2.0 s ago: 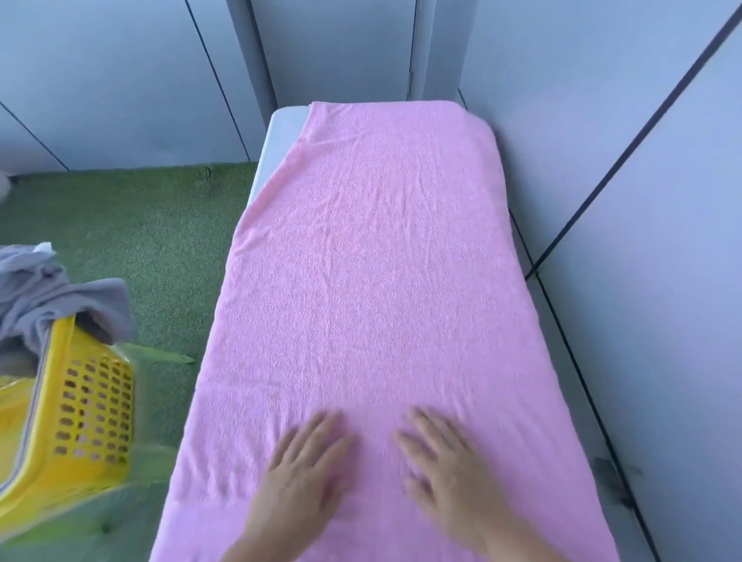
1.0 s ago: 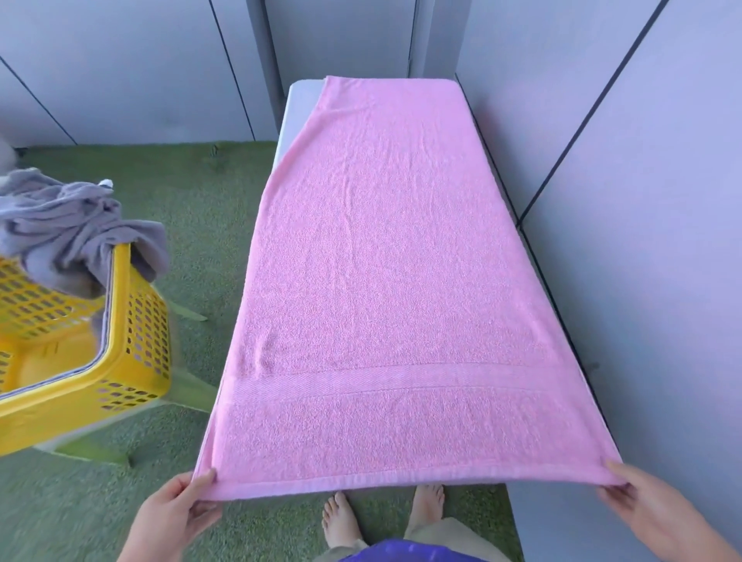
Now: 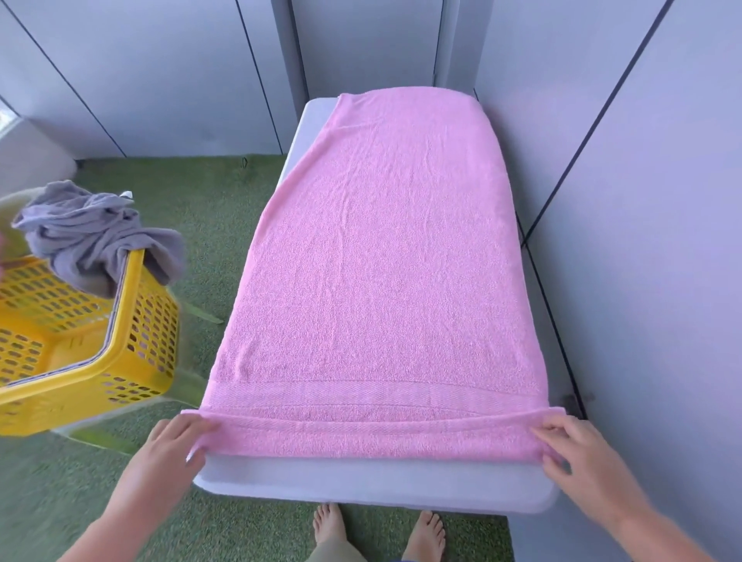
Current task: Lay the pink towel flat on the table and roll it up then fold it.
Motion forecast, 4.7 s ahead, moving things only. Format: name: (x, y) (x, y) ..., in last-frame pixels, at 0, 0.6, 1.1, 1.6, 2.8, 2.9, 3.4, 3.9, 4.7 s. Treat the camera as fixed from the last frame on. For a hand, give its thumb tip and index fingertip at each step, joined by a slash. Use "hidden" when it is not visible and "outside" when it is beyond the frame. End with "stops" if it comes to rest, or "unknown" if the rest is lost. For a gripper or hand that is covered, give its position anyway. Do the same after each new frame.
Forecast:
pink towel: (388, 261) (372, 253) (376, 252) (380, 253) (378, 241) stops
left hand: (195, 461)/(215, 432) (212, 402)/(218, 403) (214, 418)/(213, 415) (208, 430)/(220, 402) (218, 397)/(227, 372) (215, 394)/(225, 377) (216, 362)/(227, 353) (221, 379)/(222, 379) (224, 368)/(227, 371)
right hand: (553, 472)/(534, 441) (542, 414)/(545, 427) (538, 395)/(551, 412) (537, 425)/(521, 401) (539, 412)/(523, 391) (537, 407)/(523, 394) (531, 371)/(517, 368) (530, 381)/(542, 392) (525, 380)/(535, 394)

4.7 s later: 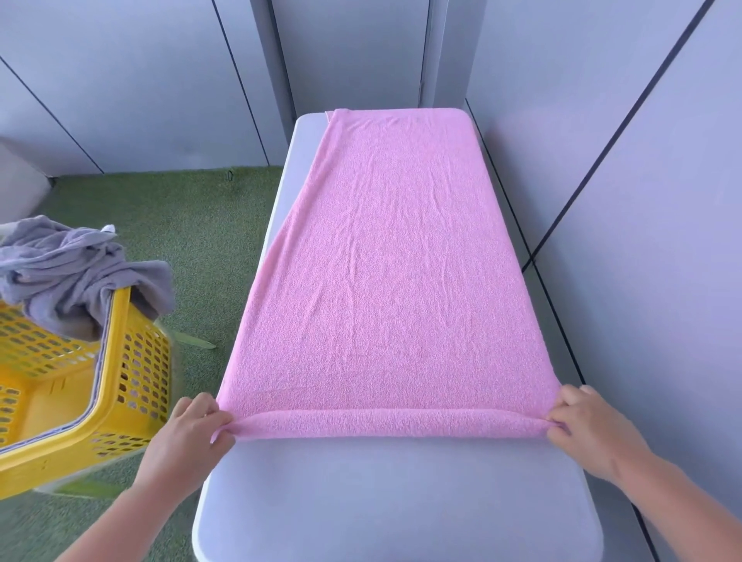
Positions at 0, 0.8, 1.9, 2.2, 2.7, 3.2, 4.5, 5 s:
pink towel: (392, 272) (392, 269) (397, 267) (397, 264) (397, 272) (397, 268) (405, 292) (405, 288)
left hand: (229, 431)/(231, 430) (231, 420)/(234, 420) (232, 411)/(238, 402) (236, 423)/(246, 392) (234, 407)/(241, 399) (239, 407)/(246, 402) (233, 413)/(242, 403) (231, 434)/(244, 409)
right hand: (555, 424)/(567, 440) (556, 423)/(551, 426) (555, 403)/(547, 407) (552, 421)/(536, 398) (548, 402)/(542, 410) (543, 410)/(540, 410) (550, 410)/(535, 415) (545, 432)/(538, 424)

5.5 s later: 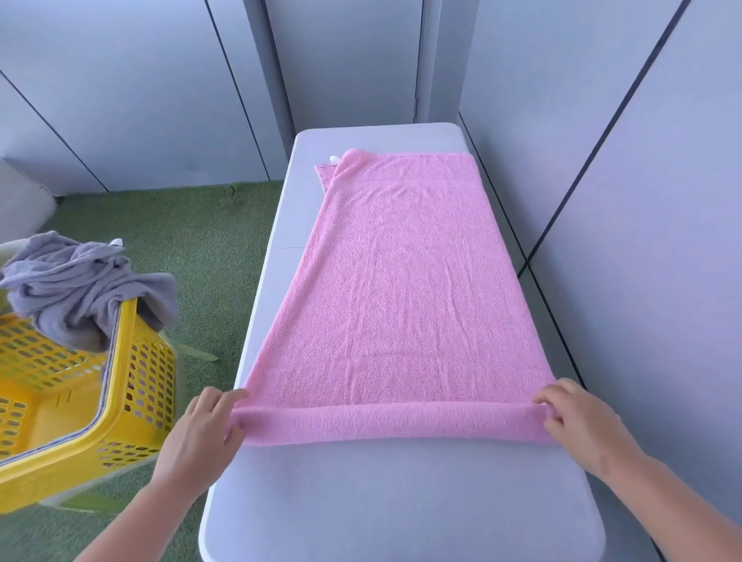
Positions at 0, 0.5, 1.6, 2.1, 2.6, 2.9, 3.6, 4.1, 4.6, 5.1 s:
pink towel: (406, 304) (406, 305) (368, 280) (360, 275) (350, 282) (352, 270) (351, 260) (379, 283) (398, 292) (394, 317)
left hand: (234, 425)/(243, 404) (240, 440)/(247, 433) (236, 389)/(236, 399) (249, 403)/(240, 409) (213, 400)/(214, 410) (256, 316)/(254, 315) (233, 298)/(239, 304) (337, 316)/(338, 293) (379, 357)/(387, 328) (367, 397)/(374, 369)
right hand: (555, 420)/(537, 413) (545, 425)/(542, 432) (232, 381)/(238, 381) (272, 373)/(267, 367) (275, 300)/(276, 298) (265, 281)/(268, 279) (289, 207)/(280, 200) (426, 298)/(433, 280) (414, 356)/(410, 328) (439, 395)/(419, 380)

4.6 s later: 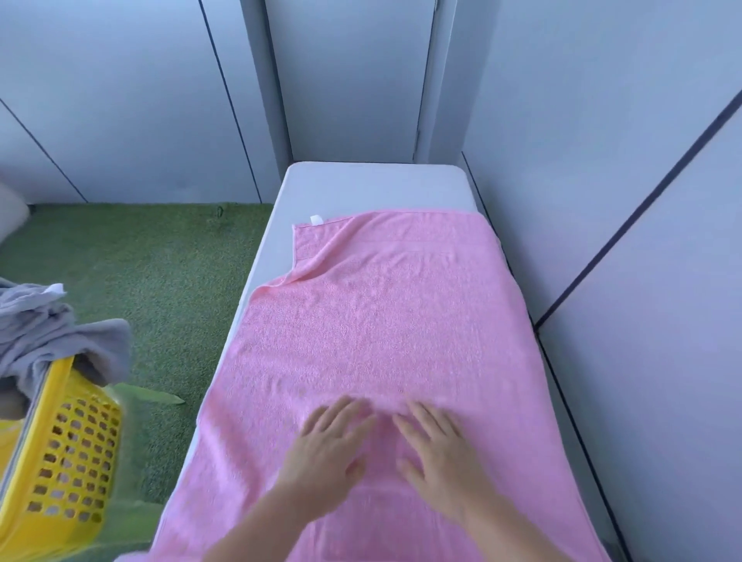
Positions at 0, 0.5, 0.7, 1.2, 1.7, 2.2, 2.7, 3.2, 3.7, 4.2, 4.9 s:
pink towel: (388, 377) (382, 417) (381, 437) (380, 446) (380, 466) (377, 450) (380, 435) (382, 437) (382, 441) (380, 434) (384, 431)
left hand: (360, 465)/(373, 424) (340, 534)/(353, 487) outside/(241, 531) outside outside outside outside outside/(206, 551) outside outside/(240, 540) outside/(263, 526)
right hand: (404, 465)/(401, 424) (434, 532)/(409, 503) outside/(529, 540) outside outside outside outside outside outside outside/(535, 560) outside/(524, 554)

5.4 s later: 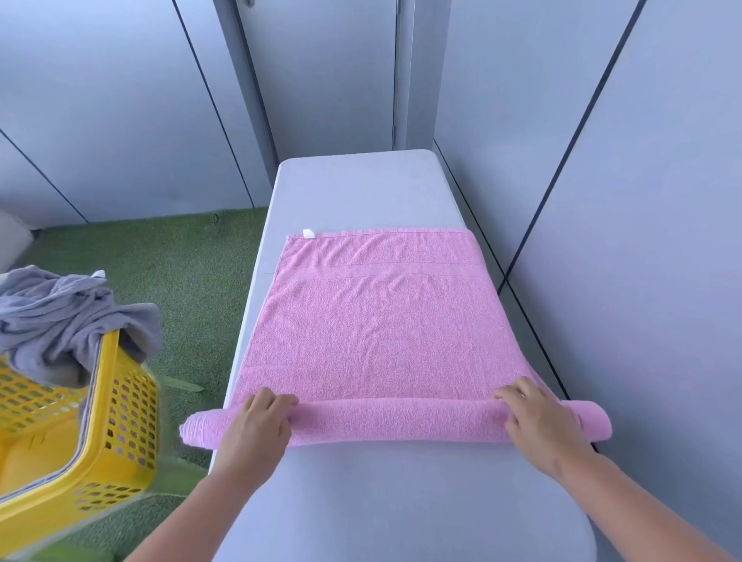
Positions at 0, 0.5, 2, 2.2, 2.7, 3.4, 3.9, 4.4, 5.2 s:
pink towel: (383, 350) (385, 354) (389, 352) (390, 366) (391, 356) (395, 360) (395, 373) (395, 369) (398, 380)
left hand: (279, 424)/(291, 410) (285, 435)/(292, 428) (287, 421)/(297, 405) (288, 420)/(294, 420) (293, 431)/(299, 405) (303, 422)/(302, 395) (293, 405)/(295, 399) (298, 416)/(297, 405) (295, 412)/(302, 398)
right hand: (514, 419)/(495, 400) (503, 428)/(520, 434) (503, 415)/(495, 404) (509, 413)/(525, 425) (508, 421)/(493, 397) (509, 425)/(494, 394) (504, 402)/(494, 395) (496, 402)/(501, 403) (508, 397)/(517, 406)

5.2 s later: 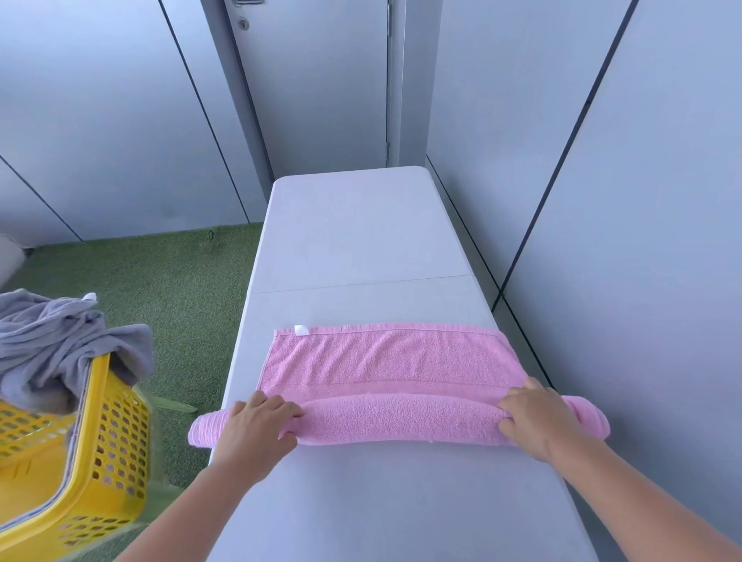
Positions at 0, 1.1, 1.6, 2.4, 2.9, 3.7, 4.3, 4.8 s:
pink towel: (394, 402) (396, 411) (397, 402) (401, 408) (402, 416) (401, 425) (398, 384) (401, 401)
left hand: (290, 438)/(297, 423) (288, 424)/(296, 411) (279, 437)/(295, 409) (291, 429)/(293, 413) (366, 439)/(370, 390) (270, 456)/(276, 420) (268, 409)/(245, 387) (266, 427)/(244, 398)
right hand: (507, 418)/(515, 427) (510, 409)/(496, 406) (504, 417)/(501, 409) (498, 413)/(496, 407) (433, 435)/(432, 388) (552, 442)/(546, 414) (538, 386)/(554, 383) (555, 420)/(535, 371)

